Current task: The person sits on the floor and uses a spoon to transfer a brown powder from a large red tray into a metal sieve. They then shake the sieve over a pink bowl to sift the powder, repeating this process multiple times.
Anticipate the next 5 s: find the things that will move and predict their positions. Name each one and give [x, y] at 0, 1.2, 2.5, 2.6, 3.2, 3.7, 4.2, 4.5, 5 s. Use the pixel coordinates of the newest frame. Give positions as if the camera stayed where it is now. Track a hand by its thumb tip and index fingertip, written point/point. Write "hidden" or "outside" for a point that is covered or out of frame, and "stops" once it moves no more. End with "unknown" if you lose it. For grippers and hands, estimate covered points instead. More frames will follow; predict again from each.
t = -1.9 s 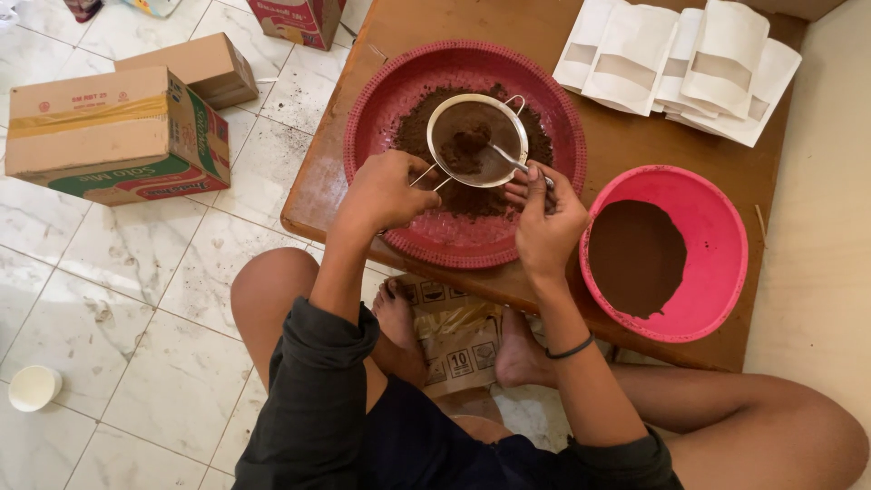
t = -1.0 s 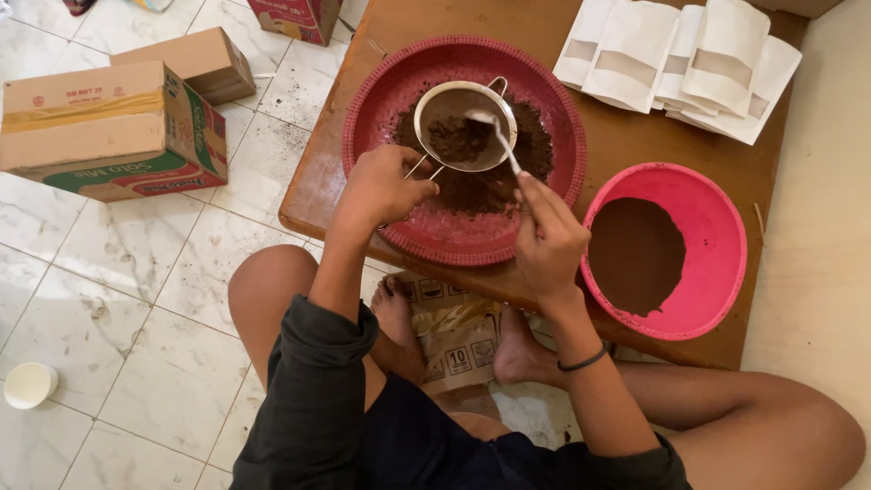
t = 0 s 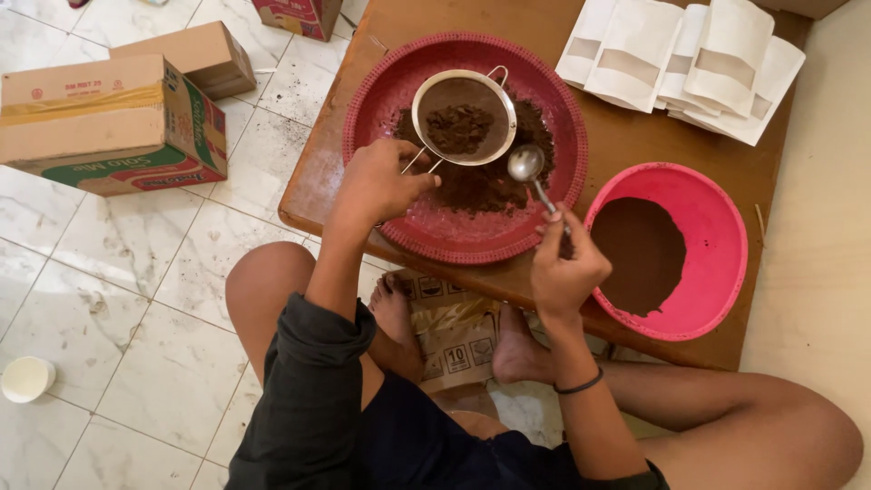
metal sieve: [464, 118] [472, 120] [722, 176] [719, 191] [730, 205] [708, 209] [716, 216] [715, 216] [705, 213]
metal spoon: [539, 189] [516, 214] [519, 223] stops
left hand: [427, 180]/[424, 166] [427, 159]/[436, 172] [696, 291]/[692, 270] [690, 302]/[687, 281] [663, 253]/[666, 251] [661, 213]/[635, 161] [661, 208]/[636, 154] [660, 215]/[635, 156] [655, 209]/[632, 156]
right hand: [559, 211]/[557, 203] [513, 239]/[534, 236] [731, 295]/[651, 296] [722, 296]/[666, 298] [723, 298]/[677, 306] [704, 312]/[679, 291] [702, 306]/[680, 308] stops

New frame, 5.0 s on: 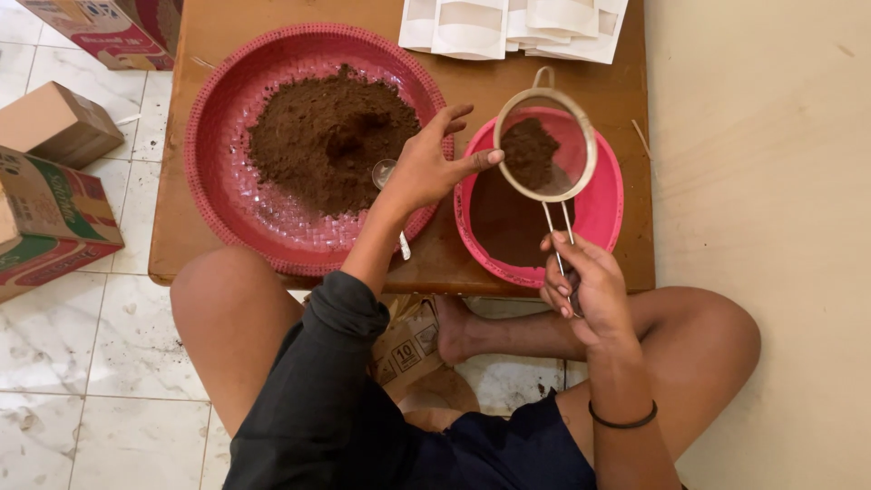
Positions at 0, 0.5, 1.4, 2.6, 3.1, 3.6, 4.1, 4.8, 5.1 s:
metal sieve: [546, 146] [574, 143] [533, 142] [526, 128] [546, 121] [565, 130] [574, 130] [550, 134] [528, 139]
pink plastic bowl: [538, 197] [539, 203] [517, 203] [517, 203] [517, 203] [519, 204] [517, 209] stops
left hand: [500, 156]/[471, 107] [472, 163]/[465, 129] [490, 152]/[439, 99] [485, 150]/[430, 93] [504, 144]/[451, 91] [458, 152]/[450, 117] [448, 222]/[437, 167] [495, 152]/[437, 87] [494, 155]/[435, 87]
right hand: [563, 236]/[546, 242] [584, 233]/[568, 238] [552, 232]/[538, 245] [542, 215]/[529, 226] [550, 208]/[534, 216] [566, 218]/[552, 222] [576, 221]/[561, 224] [553, 226]/[537, 233] [541, 230]/[527, 240]

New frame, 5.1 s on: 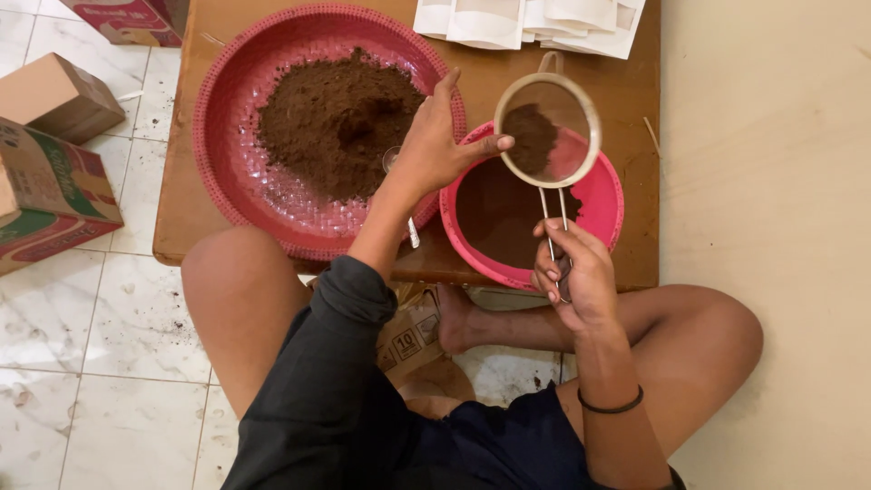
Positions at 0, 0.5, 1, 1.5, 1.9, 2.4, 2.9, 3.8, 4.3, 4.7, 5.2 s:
metal sieve: [547, 131] [572, 131] [600, 131] [601, 127] [611, 128] [584, 134] [585, 134] [598, 133] [607, 133] [592, 128] [579, 125]
left hand: [511, 145]/[452, 74] [527, 148]/[470, 72] [536, 150]/[485, 75] [470, 148]/[467, 99] [477, 181]/[442, 128] [532, 151]/[469, 78] [537, 151]/[476, 78] [502, 155]/[486, 106] [454, 192]/[444, 153] [532, 146]/[460, 70] [532, 147]/[462, 70]
right hand: [556, 223]/[541, 233] [571, 224]/[553, 227] [583, 222]/[567, 226] [588, 221]/[574, 222] [596, 222]/[581, 224] [582, 228]/[562, 234] [581, 227]/[563, 231] [589, 225]/[574, 227] [597, 224]/[581, 227] [579, 224]/[563, 226] [564, 217]/[546, 221]

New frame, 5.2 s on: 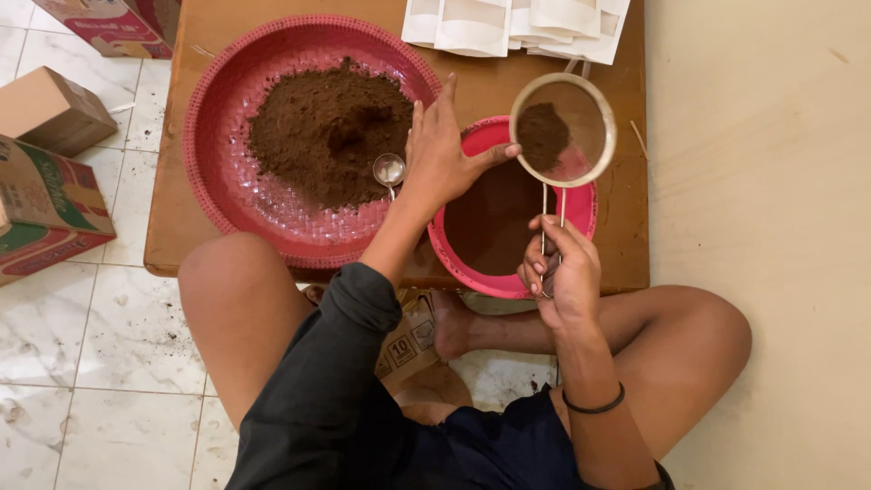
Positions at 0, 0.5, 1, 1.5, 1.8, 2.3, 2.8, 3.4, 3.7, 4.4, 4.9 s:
metal sieve: [563, 131] [551, 127] [546, 126] [573, 128] [584, 131] [585, 130] [566, 134] [554, 133] [549, 132] [597, 127] [595, 127]
left hand: [519, 153]/[449, 79] [511, 150]/[441, 79] [500, 148]/[428, 75] [500, 144]/[440, 78] [443, 161]/[423, 94] [480, 156]/[417, 105] [510, 150]/[437, 86] [505, 150]/[434, 83] [501, 150]/[432, 79] [456, 155]/[451, 128] [448, 171]/[433, 143]
right hand: [552, 221]/[534, 225] [546, 217]/[529, 221] [539, 216]/[523, 220] [560, 215]/[544, 218] [577, 221]/[559, 223] [576, 221]/[561, 223] [556, 223]/[539, 226] [549, 222]/[532, 226] [543, 223]/[527, 226] [590, 218]/[575, 219] [589, 219]/[573, 221]

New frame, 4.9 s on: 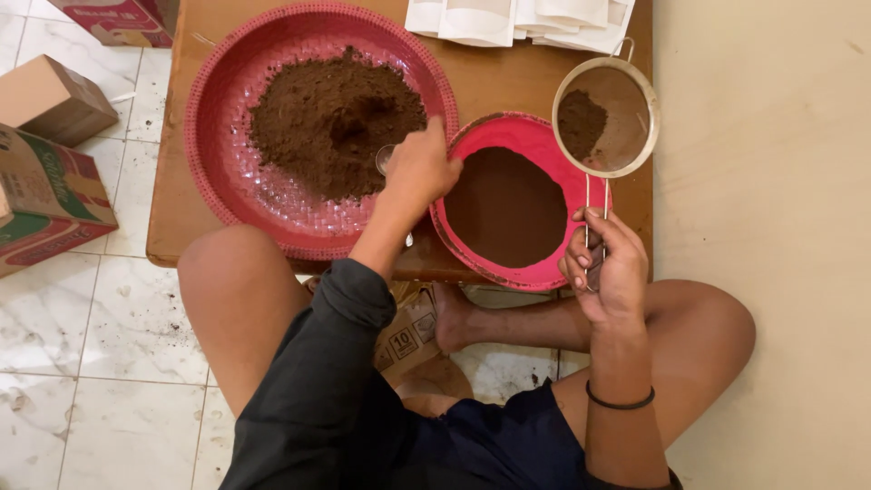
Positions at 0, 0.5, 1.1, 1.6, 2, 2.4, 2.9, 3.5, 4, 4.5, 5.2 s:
metal sieve: [606, 118] [616, 117] [581, 123] [551, 121] [569, 120] [589, 127] [600, 131] [612, 128] [581, 126] [567, 125] [573, 121]
left hand: [452, 162]/[438, 133] [470, 174]/[439, 129] [525, 145]/[458, 67] [502, 146]/[436, 55] [516, 148]/[454, 55] [529, 148]/[475, 62] [541, 150]/[490, 63] [452, 143]/[448, 91] [520, 149]/[460, 70] [525, 151]/[463, 61] [528, 147]/[468, 61]
right hand: [596, 213]/[580, 215] [603, 212]/[587, 213] [570, 216]/[553, 218] [547, 216]/[530, 220] [561, 215]/[544, 217] [574, 221]/[557, 222] [585, 224]/[569, 225] [598, 221]/[581, 223] [571, 226]/[555, 225] [568, 218]/[549, 224] [565, 214]/[547, 218]

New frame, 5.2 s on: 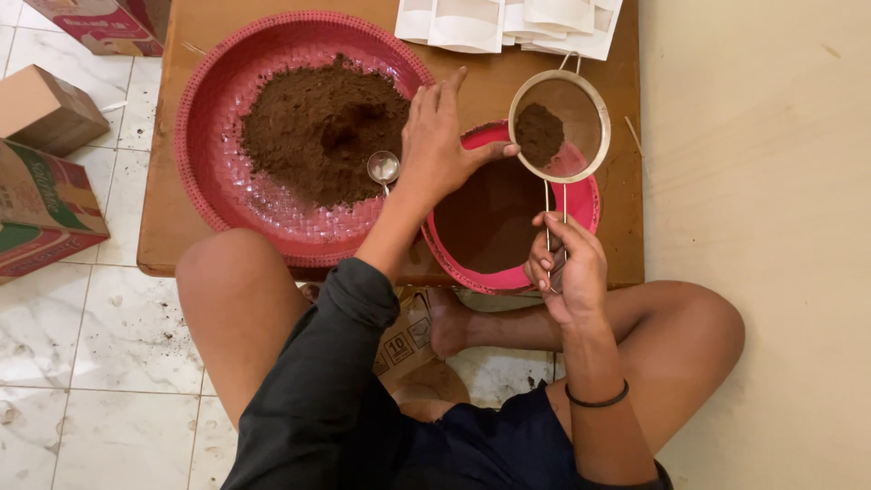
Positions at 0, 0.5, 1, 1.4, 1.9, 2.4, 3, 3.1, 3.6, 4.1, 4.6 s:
metal sieve: [559, 127] [547, 129] [564, 124] [587, 125] [584, 130] [580, 135] [563, 127] [551, 124] [560, 123] [588, 123] [585, 123]
left hand: [518, 153]/[457, 70] [495, 153]/[440, 72] [465, 150]/[459, 118] [441, 158]/[455, 127] [468, 162]/[446, 118] [505, 161]/[475, 98] [507, 152]/[465, 84] [504, 151]/[463, 82] [501, 147]/[458, 82] [446, 150]/[450, 121] [431, 174]/[428, 146]
right hand: [554, 218]/[537, 222] [548, 222]/[532, 225] [559, 217]/[545, 217] [578, 218]/[562, 217] [578, 220]/[563, 218] [571, 225]/[555, 226] [551, 216]/[538, 216] [546, 216]/[533, 216] [546, 213]/[534, 212] [582, 214]/[566, 214] [579, 213]/[563, 212]

